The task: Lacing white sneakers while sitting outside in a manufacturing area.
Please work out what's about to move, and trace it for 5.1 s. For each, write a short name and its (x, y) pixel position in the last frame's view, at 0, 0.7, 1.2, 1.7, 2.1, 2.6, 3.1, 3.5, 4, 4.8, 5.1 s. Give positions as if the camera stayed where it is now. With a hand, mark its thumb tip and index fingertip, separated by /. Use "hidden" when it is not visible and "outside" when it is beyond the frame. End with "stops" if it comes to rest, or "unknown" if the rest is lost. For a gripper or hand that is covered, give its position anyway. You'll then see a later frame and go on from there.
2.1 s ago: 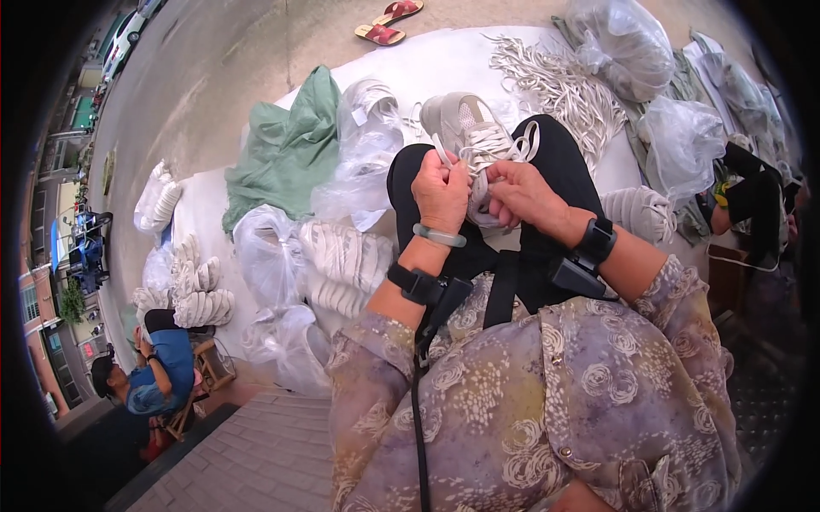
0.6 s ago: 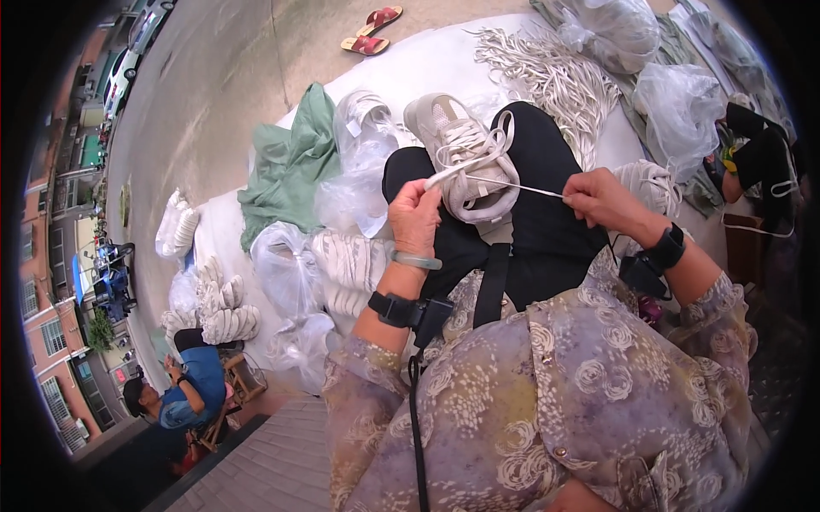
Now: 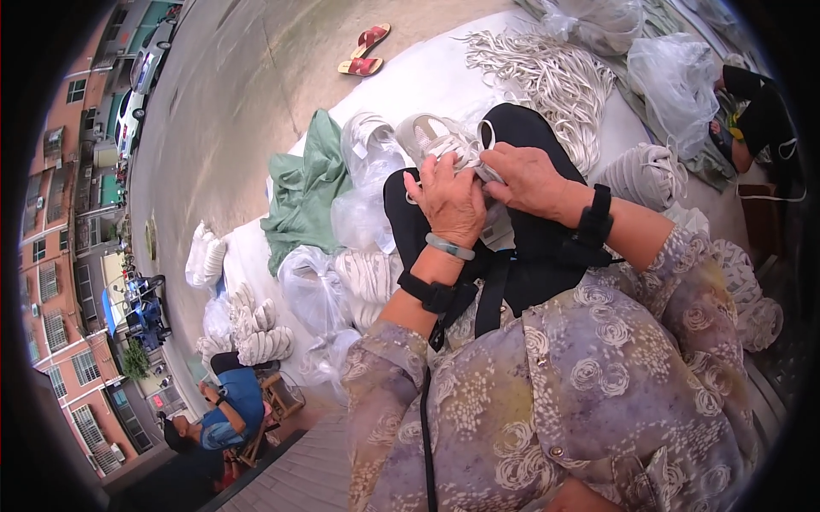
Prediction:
stack of laced white sneaker uppers: (446, 146) (454, 172) (456, 171) (456, 171) (456, 171) (456, 171) (456, 171) (459, 168) (509, 127) (441, 170) (432, 159)
flat white shoelace: (461, 150) (459, 171) (459, 172) (461, 170) (461, 172) (465, 171) (465, 173) (470, 163) (459, 166) (442, 172) hidden
left hand: (475, 183)/(473, 176) (437, 224)/(434, 222) (416, 245)/(415, 241) (414, 243)/(414, 239) (336, 473)/(411, 451) (274, 509)/outside (251, 497)/outside (291, 473)/(365, 478) (450, 213)/(448, 206) (462, 207)/(438, 189) (438, 199)/(427, 181)
right hand: (492, 184)/(489, 165) (500, 177)/(506, 158) (507, 149)/(500, 151) (510, 151)/(505, 154) (503, 158)/(503, 161) (504, 144)/(507, 150) (502, 153)/(505, 156) (501, 155)/(505, 155) (547, 127)/(532, 128) (487, 184)/(466, 153) (470, 178)/(456, 150)

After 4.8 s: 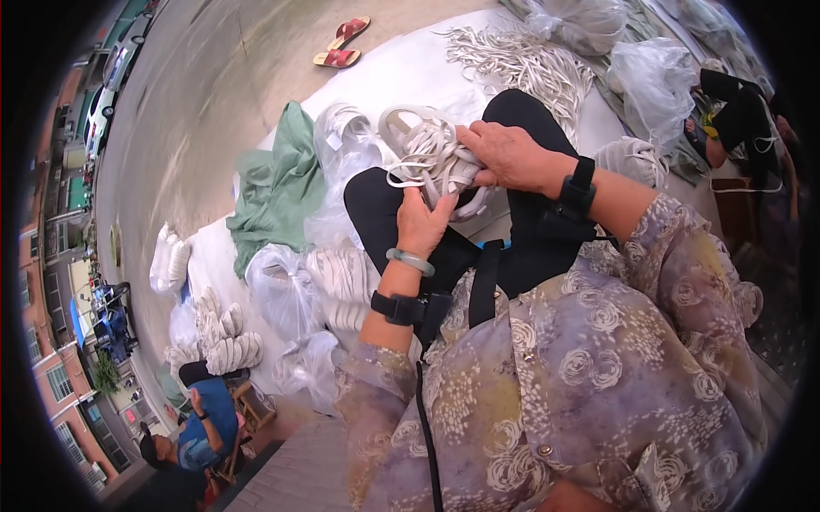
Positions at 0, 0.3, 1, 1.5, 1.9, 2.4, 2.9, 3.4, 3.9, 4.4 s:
stack of laced white sneaker uppers: (433, 156) (420, 146) (410, 156) (395, 151) (421, 149) (473, 92) (556, 44) (560, 57) (468, 74) (449, 122)
stack of unlaced white sneaker uppers: hidden hidden hidden hidden hidden (417, 148) (418, 160) (429, 149) (435, 164) (435, 172)
left hand: (454, 195)/(426, 178) (428, 186)/(413, 169) (371, 170)/(399, 163) (367, 173)/(394, 168) (359, 167)/(389, 169) (419, 165)/(410, 164) (418, 183)/(399, 174) (452, 203)/(416, 175) (469, 217)/(430, 178) (471, 222)/(435, 191)
right hand: (480, 172)/(459, 139) (462, 165)/(447, 137) (454, 153)/(450, 141) (438, 159)/(433, 147) (454, 135)/(438, 117) (508, 74)/(497, 71) (593, 52)/(580, 48) (587, 60)/(586, 59) (494, 68)/(490, 57) (475, 117)/(464, 108)

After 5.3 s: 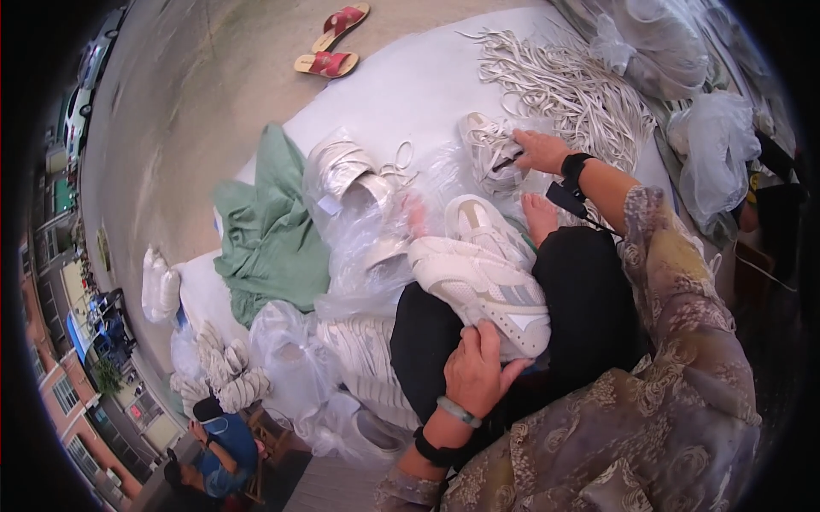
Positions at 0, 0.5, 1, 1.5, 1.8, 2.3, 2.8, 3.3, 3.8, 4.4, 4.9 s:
stack of unlaced white sneaker uppers: (483, 284) (484, 294) (477, 279) (476, 283) (477, 270) (467, 267) (487, 277) (500, 266) (486, 269) stops
left hand: (524, 359)/(484, 319) (514, 342)/(472, 310) (484, 336)/(458, 299) (490, 331)/(459, 298) (481, 337)/(462, 302) (492, 336)/(450, 295) (468, 337)/(465, 293) (489, 307)/(487, 253) (509, 317)/(500, 273) (512, 299)/(502, 268) (511, 320)/(506, 289)
right hand: (520, 161)/(519, 139) (518, 288)/(495, 251) (518, 329)/(496, 294) (493, 291)/(480, 254) (486, 189)/(488, 199) (488, 226)/(504, 219) (484, 234)/(484, 218) (491, 189)/(497, 184) (506, 282)/(505, 269) (530, 315)/(509, 263) (536, 325)/(513, 276)

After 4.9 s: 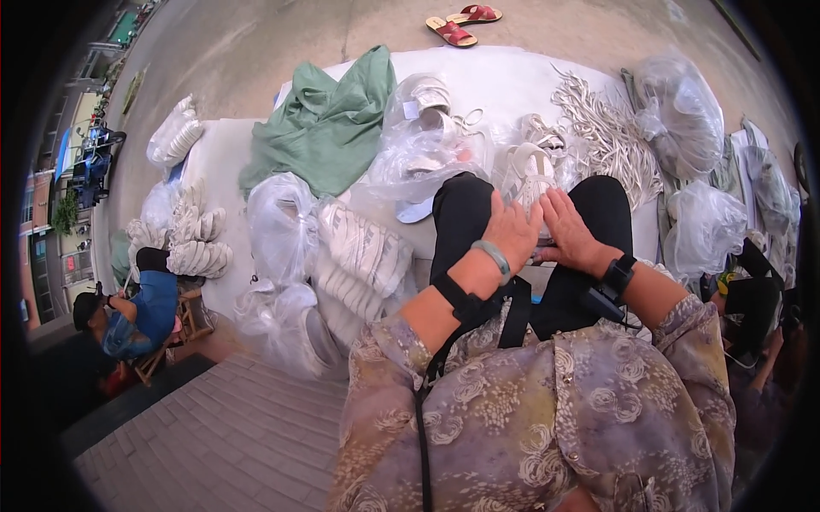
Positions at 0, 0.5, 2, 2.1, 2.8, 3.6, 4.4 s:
left hand: (527, 233)/(535, 202) (525, 226)/(535, 199) (503, 232)/(521, 209) (501, 234)/(520, 210) (503, 246)/(519, 219) (519, 238)/(529, 216) (611, 331)/(636, 298)
right hand: (538, 258)/(541, 200) (536, 249)/(545, 194) (559, 221)/(566, 196) (577, 204)/(582, 186) (594, 243)/(593, 239) (599, 242)/(597, 244) (661, 324)/(659, 321)

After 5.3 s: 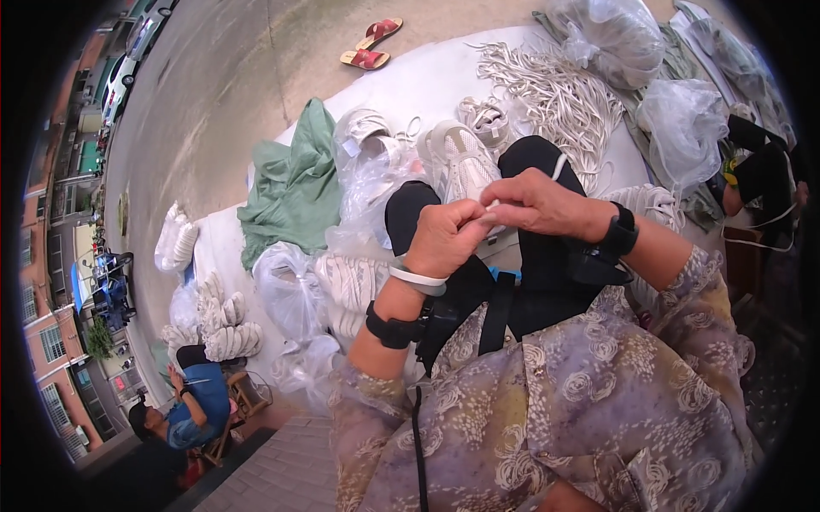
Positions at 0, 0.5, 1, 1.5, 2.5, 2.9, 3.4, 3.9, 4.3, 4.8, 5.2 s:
stack of unlaced white sneaker uppers: (457, 166) (457, 166) (457, 166) (457, 166) (465, 180) (466, 182) (466, 176) (465, 176) (459, 184) stops
flat white shoelace: (492, 207) (521, 182) (515, 179) (473, 181) (464, 156) (463, 164) (465, 171) (463, 166) (450, 171) (457, 170) (455, 179)
left hand: (487, 221)/(487, 223) (468, 240)/(473, 249) (475, 226)/(474, 231) (474, 186)/(465, 189) (467, 187)/(448, 178) (465, 200)/(453, 189) (461, 197)/(451, 185) (456, 185)/(445, 179) (449, 185)/(439, 180) (456, 182)/(454, 173) (436, 187)/(432, 186)
right hand: (497, 218)/(493, 208) (574, 128)/(578, 136) (573, 130)/(571, 117) (480, 183)/(476, 178) (480, 161)/(480, 158) (481, 170)/(482, 170) (480, 175)/(480, 168) (482, 168)/(484, 162) (468, 170)/(465, 165) (462, 167)/(468, 167) (469, 173)/(473, 163)

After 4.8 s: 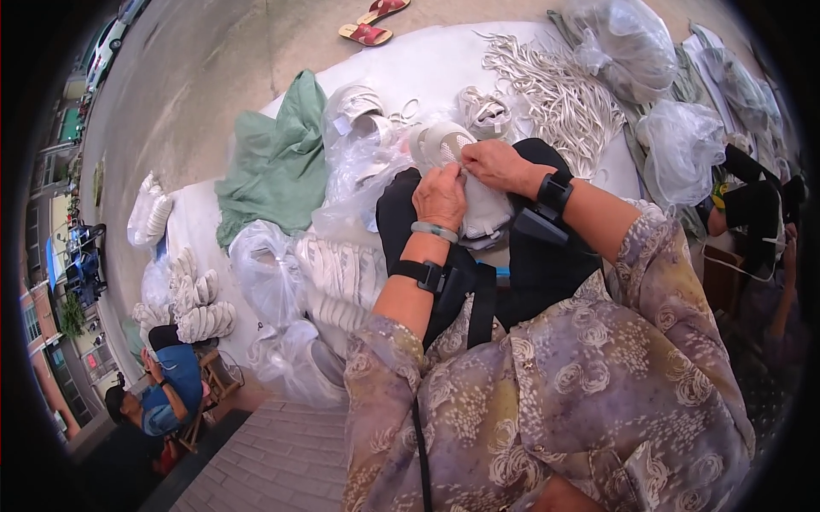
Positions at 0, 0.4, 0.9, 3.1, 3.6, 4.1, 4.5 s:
stack of unlaced white sneaker uppers: (466, 182) (465, 183) (458, 184) (466, 172) (466, 172) (457, 162) (457, 163)
flat white shoelace: (461, 166) (458, 175) (418, 197) (463, 151) (457, 180) (458, 174) (458, 169)
left hand: (459, 178)/(458, 169) (438, 182)/(433, 180) (326, 277)/(321, 272) (71, 371)/(76, 368) (248, 297)/(242, 295) (482, 202)/(481, 196) (482, 195)/(478, 188)
right hand: (466, 164)/(472, 164) (474, 171)/(479, 160) (475, 185)/(479, 158) unknown

